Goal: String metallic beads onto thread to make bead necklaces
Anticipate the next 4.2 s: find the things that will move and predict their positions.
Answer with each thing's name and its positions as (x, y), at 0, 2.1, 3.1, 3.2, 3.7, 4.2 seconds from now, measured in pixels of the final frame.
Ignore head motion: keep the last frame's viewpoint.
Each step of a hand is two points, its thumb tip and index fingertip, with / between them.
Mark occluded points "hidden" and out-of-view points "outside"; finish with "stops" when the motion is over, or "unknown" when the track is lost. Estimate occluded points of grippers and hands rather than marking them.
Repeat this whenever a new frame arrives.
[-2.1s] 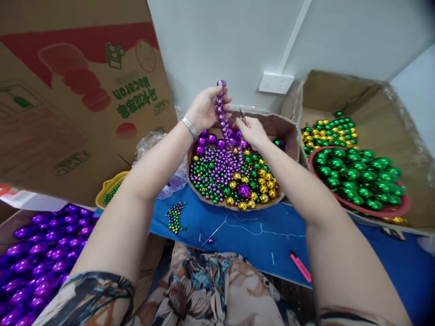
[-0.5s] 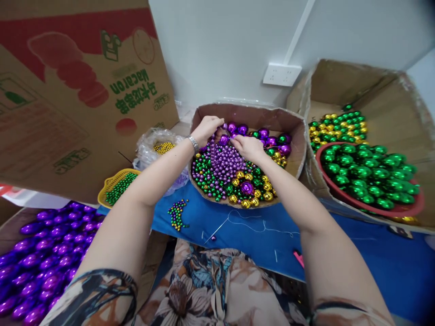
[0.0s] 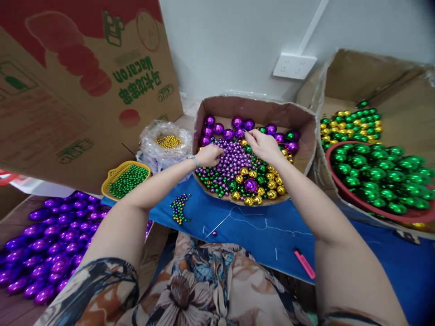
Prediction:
pink thread snips: (246, 132) (421, 46) (328, 111) (325, 111) (312, 118) (281, 106)
left hand: (218, 158)/(222, 156) (270, 88)/(266, 115) (235, 160)/(234, 158) (233, 160)/(234, 156) (234, 167)/(233, 165) (263, 115)/(258, 119)
right hand: (245, 134)/(246, 137) (338, 74)/(314, 90) (320, 104)/(299, 123) (317, 105)/(298, 124) (303, 111)/(291, 129) (274, 103)/(261, 113)

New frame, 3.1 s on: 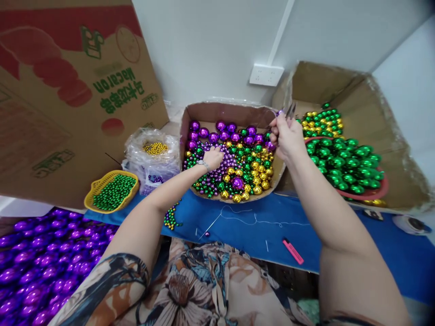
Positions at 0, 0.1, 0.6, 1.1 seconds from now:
pink thread snips: (290, 112) (288, 112) (279, 118) (254, 110)
left hand: (222, 161)/(221, 159) (220, 161)/(221, 158) (221, 168)/(220, 166) (240, 118)/(236, 121)
right hand: (283, 107)/(271, 123) (281, 107)/(269, 124) (271, 113)/(264, 129) (247, 107)/(238, 116)

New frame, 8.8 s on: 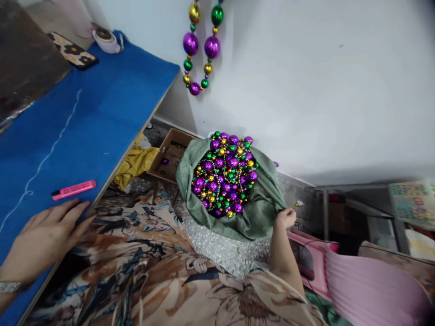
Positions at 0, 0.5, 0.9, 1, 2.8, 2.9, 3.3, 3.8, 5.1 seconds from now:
green sack of bead necklaces: (230, 187) (223, 185) (221, 185) (222, 184) (219, 186) (219, 185) (218, 184) (219, 170) (215, 177)
right hand: (277, 200)/(279, 201) (259, 179)/(262, 182) (263, 182)/(265, 182) (260, 176)/(262, 175) (217, 144)/(222, 142) (218, 146)/(222, 142) (219, 145)/(220, 141) (236, 142)/(237, 135) (224, 155)/(226, 151)

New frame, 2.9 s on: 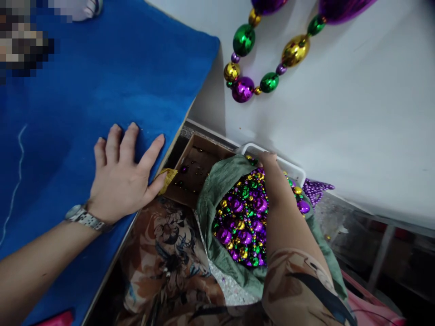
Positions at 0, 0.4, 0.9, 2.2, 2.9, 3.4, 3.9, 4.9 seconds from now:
green sack of bead necklaces: (250, 222) (249, 224) (263, 237) (261, 266) (274, 277) (265, 250) (401, 324) (329, 313)
left hand: (168, 174)/(163, 137) (167, 175)/(163, 138) (229, 208)/(228, 200) (208, 238)/(220, 225) unknown
right hand: (255, 164)/(260, 158) (258, 166)/(259, 158) (297, 186)/(298, 169) (281, 226)/(281, 208) (274, 281)/(282, 249) (310, 249)/(315, 245) outside outside

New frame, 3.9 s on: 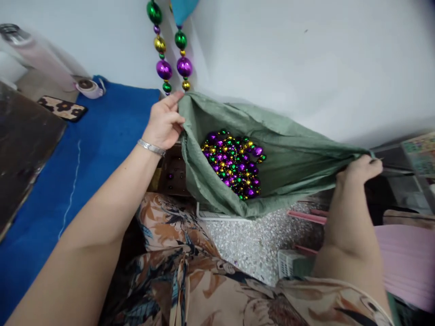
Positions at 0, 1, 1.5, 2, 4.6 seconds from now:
green sack of bead necklaces: (251, 158) (254, 187) (229, 185) (218, 184) (223, 180)
left hand: (184, 121)/(185, 96) (232, 188)/(240, 159) (211, 195)/(212, 168) (198, 206)/(201, 176) (171, 190)/(174, 169)
right hand: (365, 155)/(354, 148) (274, 234)/(274, 231) (246, 187)/(244, 184) (229, 186)/(232, 189) (238, 143)/(238, 141)

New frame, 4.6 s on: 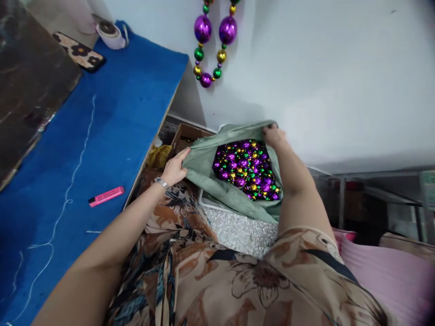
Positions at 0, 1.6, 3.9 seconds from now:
green sack of bead necklaces: (237, 170) (241, 174) (246, 169)
left hand: (185, 169)/(191, 148) (207, 204)/(210, 200) (123, 198)/(120, 187)
right hand: (262, 135)/(261, 132) (252, 119)/(257, 122) (190, 184)/(191, 181)

